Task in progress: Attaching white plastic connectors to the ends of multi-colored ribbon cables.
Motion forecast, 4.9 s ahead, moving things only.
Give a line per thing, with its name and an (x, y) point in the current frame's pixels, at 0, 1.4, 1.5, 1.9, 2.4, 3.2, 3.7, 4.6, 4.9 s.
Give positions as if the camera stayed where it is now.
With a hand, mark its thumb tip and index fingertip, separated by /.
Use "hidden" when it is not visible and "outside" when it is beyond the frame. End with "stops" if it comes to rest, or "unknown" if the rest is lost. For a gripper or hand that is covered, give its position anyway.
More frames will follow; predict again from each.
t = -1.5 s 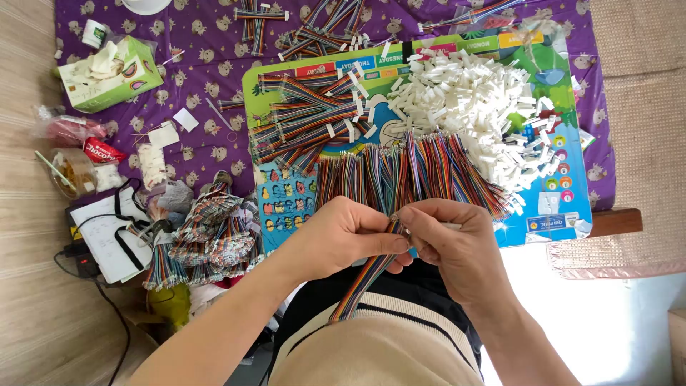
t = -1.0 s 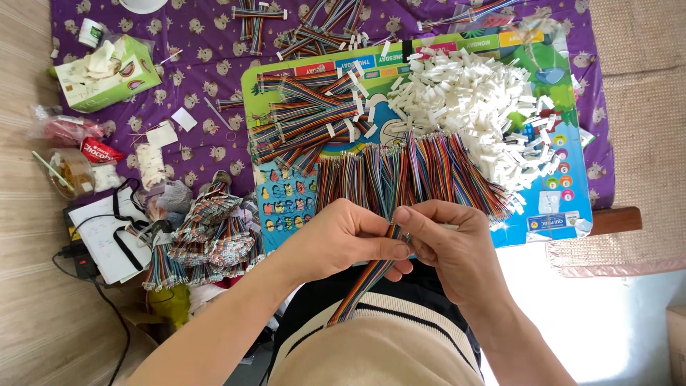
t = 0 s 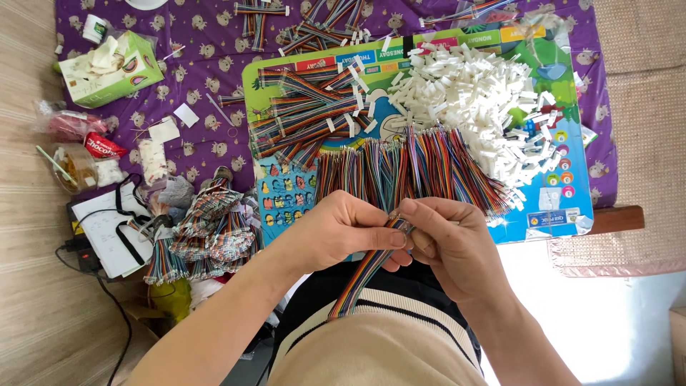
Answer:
rainbow ribbon cable: (366, 268) (364, 270) (362, 266) (363, 244) (363, 244) (360, 257) (355, 255) (341, 260) (337, 261)
handful of white connectors: hidden (449, 234) (456, 232) (440, 240) hidden hidden hidden (449, 272) (438, 249)
left hand: (407, 243)/(407, 249) (413, 249)/(412, 254) (420, 238)/(417, 246) (404, 224)/(412, 226) (401, 222)/(407, 217) (396, 255)/(401, 257) (396, 243)/(406, 244) (395, 260)/(385, 275) (393, 261)/(383, 273)
right hand: (406, 204)/(394, 211) (405, 209)/(402, 208) (418, 200)/(411, 203) (436, 189)/(399, 203) (425, 202)/(410, 224) (410, 224)/(399, 207) (412, 239)/(401, 226) (414, 250)/(401, 238) (412, 254)/(400, 239)

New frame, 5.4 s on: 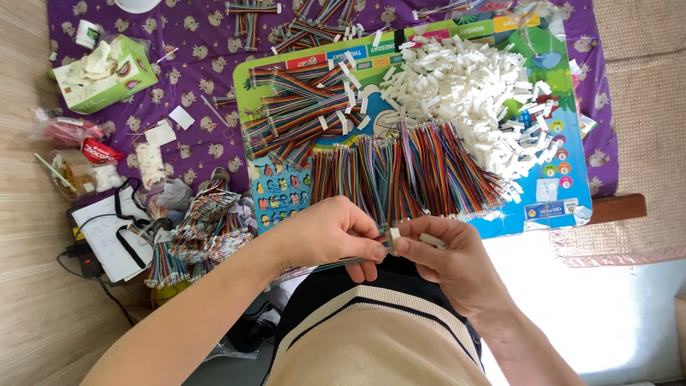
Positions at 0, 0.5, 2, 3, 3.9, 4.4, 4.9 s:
rainbow ribbon cable: (330, 264) (327, 261) (282, 92) stops
rainbow ribbon cable: hidden hidden hidden (395, 187) (386, 202) (380, 209) (391, 187)
white plastic connector: (394, 240) (386, 252) (258, 62) stops
handful of white connectors: (432, 242) (425, 252) hidden hidden (430, 270) (425, 279) (421, 265)
left hand: (386, 255)/(380, 265) (372, 259)/(364, 277) (393, 248)/(380, 226) (382, 226)/(378, 217) (375, 220)/(379, 230) (362, 198)/(387, 215) (395, 240)/(409, 228)
right hand: (396, 244)/(393, 235) (385, 255)/(385, 252) (425, 226)/(421, 232) (411, 229)/(402, 237) (399, 243)/(409, 260) (406, 258)/(397, 268) (390, 250)/(396, 279)

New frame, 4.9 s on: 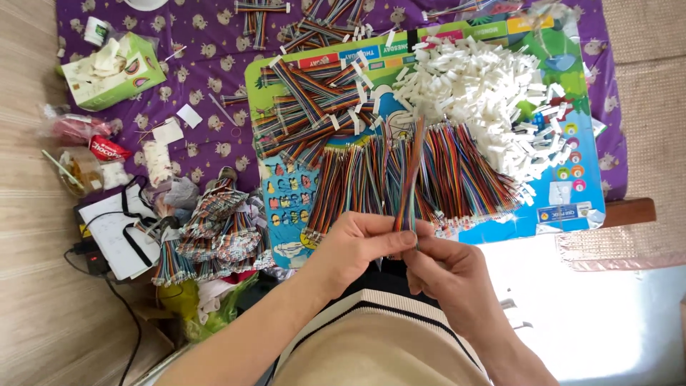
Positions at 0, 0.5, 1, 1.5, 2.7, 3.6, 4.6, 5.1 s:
rainbow ribbon cable: (409, 188) (375, 209) (384, 254) (379, 257) (363, 231) (359, 273) (337, 256) (336, 257)
white plastic connector: hidden hidden hidden hidden (416, 212) (390, 241) (405, 246) (405, 249)
handful of white connectors: (439, 266) (436, 251) (433, 235) hidden (428, 235) (429, 241) (456, 265) (460, 268)
left hand: (414, 240)/(427, 229) (364, 154)/(382, 151) (427, 229)/(426, 235) (421, 233)/(427, 233) (401, 210)/(406, 218) (404, 287)/(412, 286) (386, 257)/(384, 270) (387, 260)/(382, 271)
right hand: (407, 250)/(414, 280) (399, 271)/(389, 286) (437, 188)/(425, 211) (429, 183)/(422, 219) (424, 226)/(405, 195) (402, 253)/(400, 246) (412, 255)/(401, 241) (414, 253)/(402, 242)

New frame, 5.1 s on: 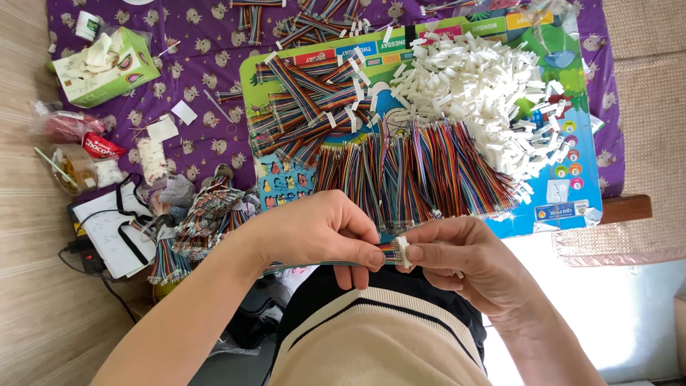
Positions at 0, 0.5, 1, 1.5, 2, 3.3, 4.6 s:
handful of white connectors: (457, 271) (441, 249) (441, 246) (444, 265) (433, 247) stops
left hand: (384, 265)/(378, 275) (383, 266)/(374, 276) (385, 261)/(373, 271) (385, 260)/(372, 271) (382, 263)/(373, 274) (385, 253)/(382, 266) (383, 242)/(372, 261)
right hand: (410, 256)/(399, 244) (409, 258)/(396, 249) (406, 257)/(400, 249) (407, 249)/(400, 237) (401, 255)/(392, 248) (396, 253)/(392, 251) (394, 248)/(393, 245)

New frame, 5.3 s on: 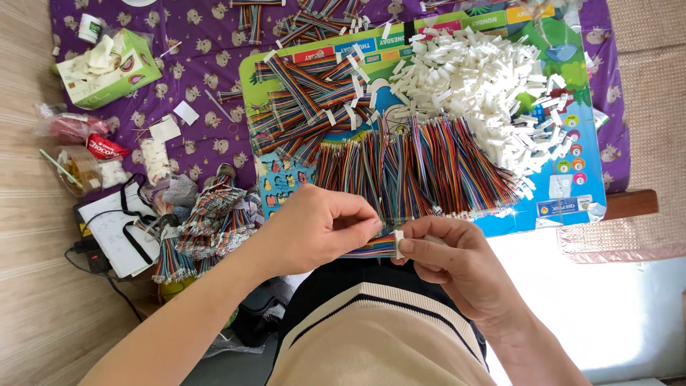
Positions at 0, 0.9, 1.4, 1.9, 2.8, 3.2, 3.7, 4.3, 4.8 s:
rainbow ribbon cable: (334, 254) (336, 261) (331, 269) (333, 257) (331, 240) (332, 236) (333, 237) (336, 241) (306, 95)
white plastic connector: (399, 244) (403, 246) (404, 251) (403, 246) (398, 236) (396, 235) (399, 233) (400, 235) (334, 59)
left hand: (379, 226)/(363, 246) (382, 235)/(376, 249) (379, 240)/(375, 251) (384, 250)/(374, 267) (385, 237)/(364, 249) (377, 241)/(367, 252) (380, 232)/(372, 244) (391, 238)/(382, 250) (398, 194)/(388, 198)
right hand: (402, 247)/(398, 245) (407, 249)/(398, 246) (408, 253)/(400, 250) (406, 251)/(403, 245) (398, 240)/(397, 239) (396, 240)/(394, 235) (400, 238)/(400, 235) (400, 239)/(398, 235) (427, 216)/(427, 216)

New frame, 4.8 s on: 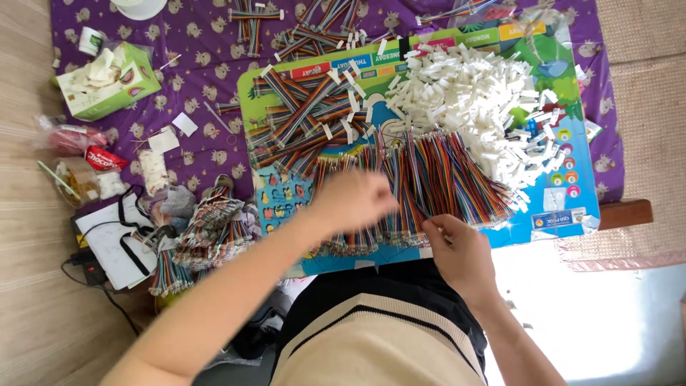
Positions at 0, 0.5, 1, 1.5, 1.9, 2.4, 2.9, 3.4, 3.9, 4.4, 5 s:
rainbow ribbon cable: hidden (393, 193) (388, 201) (373, 215) (363, 234) (363, 295) (361, 290) (363, 291) (359, 292) (357, 303) (349, 265)
left hand: (395, 208)/(385, 211) (394, 223)/(386, 246) (405, 264)/(424, 248) (398, 252)/(413, 250) (344, 179)/(361, 178) (406, 264)/(409, 271) (395, 262)/(401, 260) (400, 258)/(407, 260) (398, 262)/(402, 270) (393, 268)/(403, 270) (388, 239)/(393, 250)
right hand: (423, 229)/(424, 229) (415, 227)/(410, 255) (399, 263)/(397, 290) (391, 272)/(408, 304) (386, 290)/(370, 294) (402, 220)/(398, 238) (399, 225)/(387, 230) (408, 227)/(401, 247) (401, 231)/(395, 249) (394, 236)/(380, 239) (424, 235)/(406, 203)

